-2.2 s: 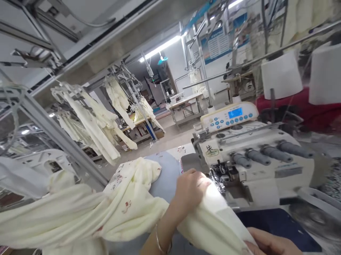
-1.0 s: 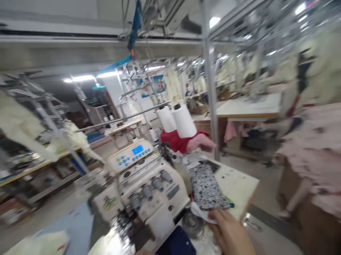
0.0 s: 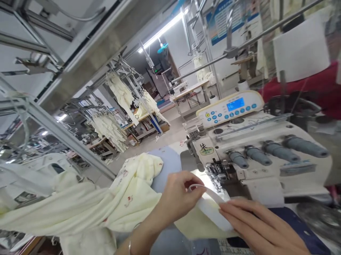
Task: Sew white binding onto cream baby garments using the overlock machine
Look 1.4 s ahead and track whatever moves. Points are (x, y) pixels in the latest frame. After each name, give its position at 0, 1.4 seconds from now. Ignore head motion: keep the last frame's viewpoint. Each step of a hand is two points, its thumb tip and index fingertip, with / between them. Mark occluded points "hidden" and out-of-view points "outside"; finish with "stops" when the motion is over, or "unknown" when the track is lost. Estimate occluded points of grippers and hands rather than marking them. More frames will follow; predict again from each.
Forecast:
cream printed baby garment: (128, 203) (136, 201)
white binding band: (213, 209) (215, 194)
left hand: (203, 189)/(206, 189) (204, 176)/(197, 182)

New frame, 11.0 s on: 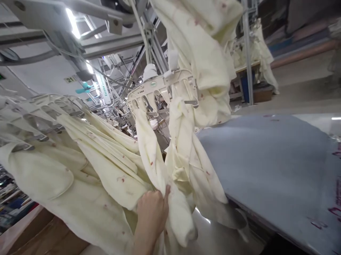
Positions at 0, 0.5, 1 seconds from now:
cream printed baby garment: (160, 174) (276, 154) (251, 161)
left hand: (166, 186)/(164, 201) (271, 118)/(255, 117) (258, 151)/(245, 140)

